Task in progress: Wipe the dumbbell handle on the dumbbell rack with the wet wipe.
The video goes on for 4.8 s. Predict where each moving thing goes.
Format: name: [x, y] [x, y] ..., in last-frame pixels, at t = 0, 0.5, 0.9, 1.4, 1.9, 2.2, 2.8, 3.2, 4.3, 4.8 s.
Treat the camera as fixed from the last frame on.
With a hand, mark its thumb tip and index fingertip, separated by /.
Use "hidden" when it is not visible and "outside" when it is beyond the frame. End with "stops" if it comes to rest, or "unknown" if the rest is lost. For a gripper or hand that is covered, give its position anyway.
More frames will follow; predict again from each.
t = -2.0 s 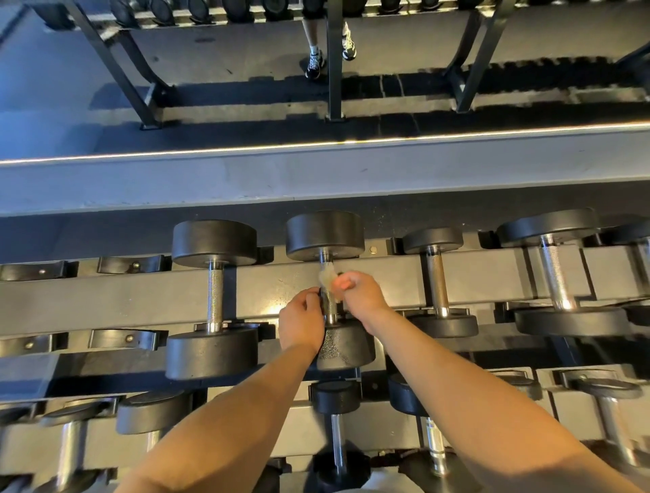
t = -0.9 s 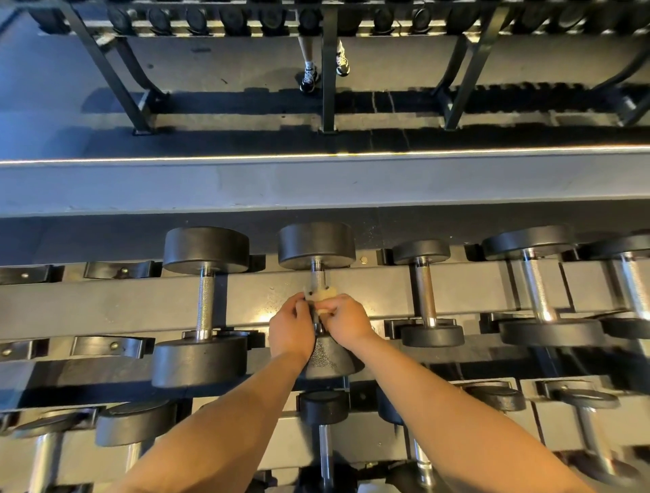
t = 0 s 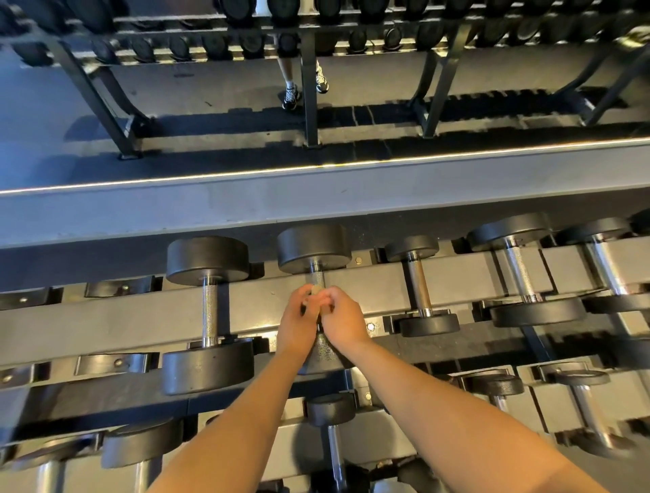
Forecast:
pale crumpled wet wipe: [316, 292] [311, 272] [318, 303] [301, 327] [337, 435] outside outside outside [350, 358] [322, 338]
left hand: [316, 294]/[313, 286] [315, 273]/[316, 271] [315, 310]/[328, 315] [306, 332]/[296, 316] [334, 431]/[342, 425] outside outside outside [320, 382]/[309, 353] [309, 380]/[309, 354]
right hand: [323, 304]/[314, 298] [332, 298]/[325, 286] [331, 303]/[318, 304] [325, 327]/[323, 326] [345, 443]/[343, 431] outside outside outside [363, 357]/[359, 339] [323, 352]/[326, 354]

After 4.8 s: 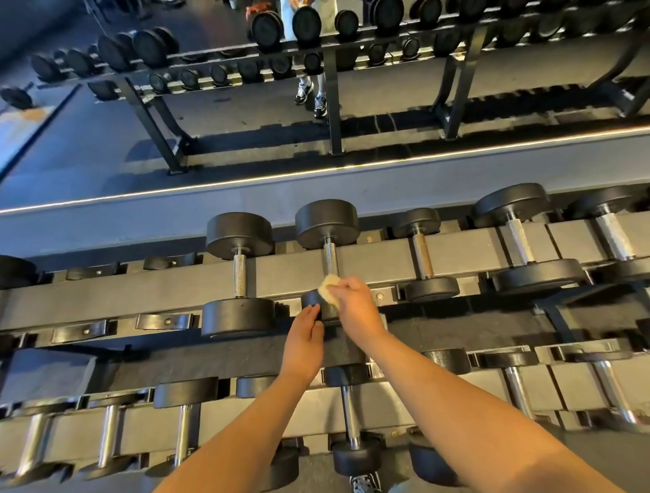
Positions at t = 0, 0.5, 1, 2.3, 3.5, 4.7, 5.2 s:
pale crumpled wet wipe: [329, 290] [342, 284] [344, 291] [331, 442] [349, 393] [350, 417] [350, 424]
left hand: [317, 322]/[318, 304] [307, 316]/[308, 301] [320, 315]/[323, 300] [328, 444]/[331, 435] [347, 396]/[346, 395] [344, 415]/[345, 414] [346, 431]/[347, 430]
right hand: [330, 301]/[332, 303] [334, 298]/[335, 290] [354, 305]/[349, 289] [345, 455]/[333, 447] [358, 427]/[355, 409] [364, 434]/[358, 423] [359, 433]/[357, 424]

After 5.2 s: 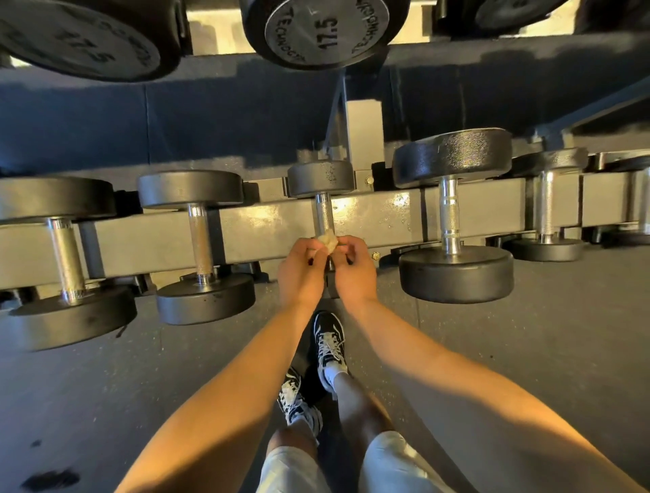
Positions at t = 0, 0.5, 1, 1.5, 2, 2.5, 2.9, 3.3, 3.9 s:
pale crumpled wet wipe: [327, 241] [342, 201] [332, 212] [320, 208] [325, 230] [323, 228] [325, 237] [317, 204] [331, 251]
left hand: [322, 249]/[323, 248] [325, 237]/[318, 221] [315, 238]/[313, 222] [314, 241]/[313, 227] [311, 254]/[315, 242] [310, 259]/[313, 246] [317, 251]/[317, 235] stops
right hand: [339, 251]/[337, 240] [349, 205]/[344, 198] [327, 227]/[316, 220] [327, 214]/[320, 209] [336, 224]/[330, 220] [335, 229]/[333, 225] [333, 246]/[328, 241] [323, 211]/[318, 204] [337, 249]/[333, 251]

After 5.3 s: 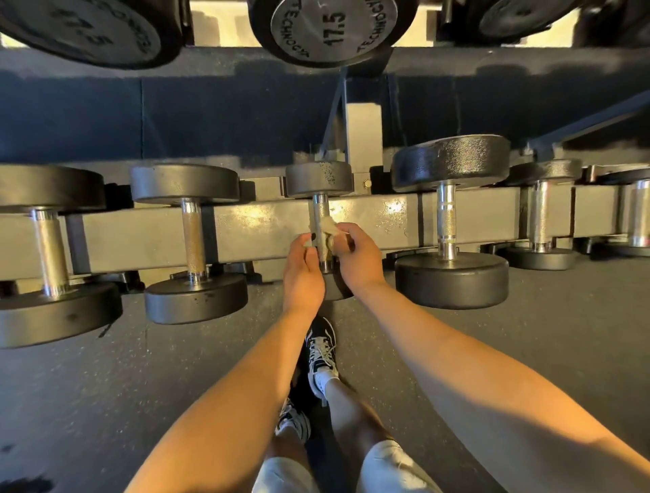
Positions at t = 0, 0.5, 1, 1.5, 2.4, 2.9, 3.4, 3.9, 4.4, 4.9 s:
pale crumpled wet wipe: [329, 228] [345, 156] [321, 174] [297, 172] [282, 187] [138, 39] outside outside outside outside
left hand: [308, 248]/[311, 233] [301, 194]/[298, 176] [324, 196]/[315, 157] [303, 182]/[291, 156] [285, 203]/[282, 171] [129, 54]/[118, 22] outside outside outside outside
right hand: [338, 239]/[332, 231] [344, 167]/[336, 169] [344, 181]/[340, 161] [339, 189]/[341, 167] [302, 194]/[297, 175] [154, 57]/[129, 21] outside outside outside outside

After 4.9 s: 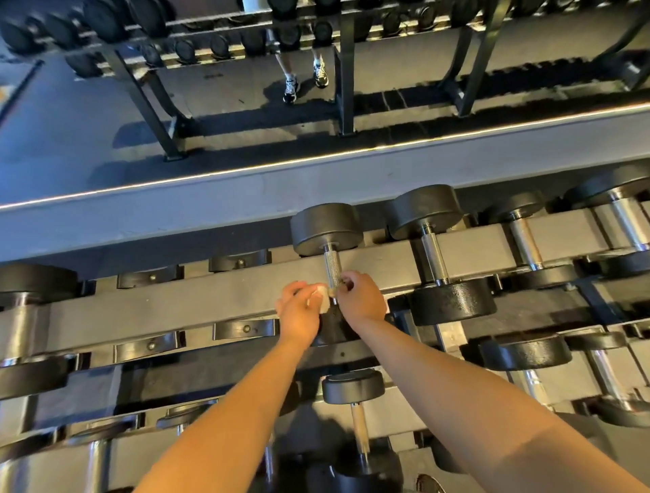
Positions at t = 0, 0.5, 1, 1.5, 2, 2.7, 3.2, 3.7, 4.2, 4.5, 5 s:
pale crumpled wet wipe: [321, 298] [333, 249] [334, 249] [337, 263] [338, 270] [338, 268] [341, 262] [342, 292] [340, 267] [340, 248] [338, 266]
left hand: [315, 294]/[323, 288] [327, 259]/[337, 250] [330, 251]/[337, 246] [330, 262]/[338, 255] [333, 273]/[343, 269] [333, 268]/[341, 260] [336, 263]/[342, 257] [346, 294]/[352, 295] [348, 272]/[328, 248] [331, 274]/[331, 270] [327, 273]/[330, 271]
right hand: [339, 283]/[339, 274] [345, 279]/[344, 269] [346, 279]/[344, 272] [345, 278]/[343, 270] [343, 277]/[342, 273] [345, 277]/[344, 271] [351, 272]/[344, 270] [353, 279]/[344, 275] [345, 271]/[341, 263] [348, 248]/[339, 243] [344, 273]/[332, 268]

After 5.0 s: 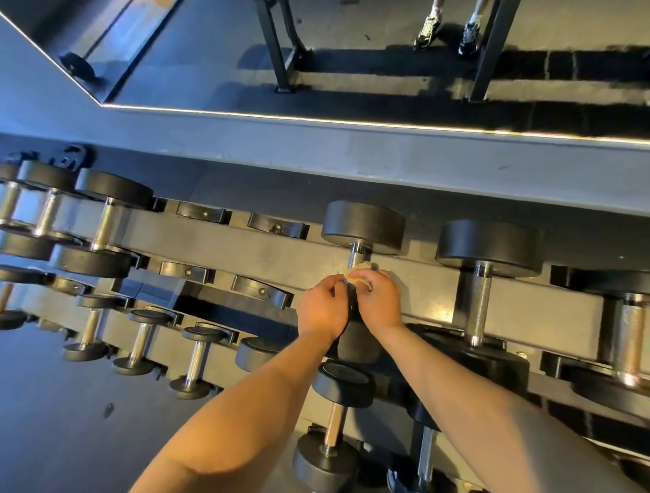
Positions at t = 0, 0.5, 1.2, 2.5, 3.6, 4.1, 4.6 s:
pale crumpled wet wipe: [357, 272] [362, 270] [355, 259] [355, 250] [365, 269] [364, 273] [360, 270]
right hand: [361, 282]/[350, 273] [362, 278]/[352, 271] [362, 264]/[353, 254] [360, 258]/[353, 242] [356, 283]/[347, 274] [357, 288]/[346, 280] [357, 279]/[347, 269]

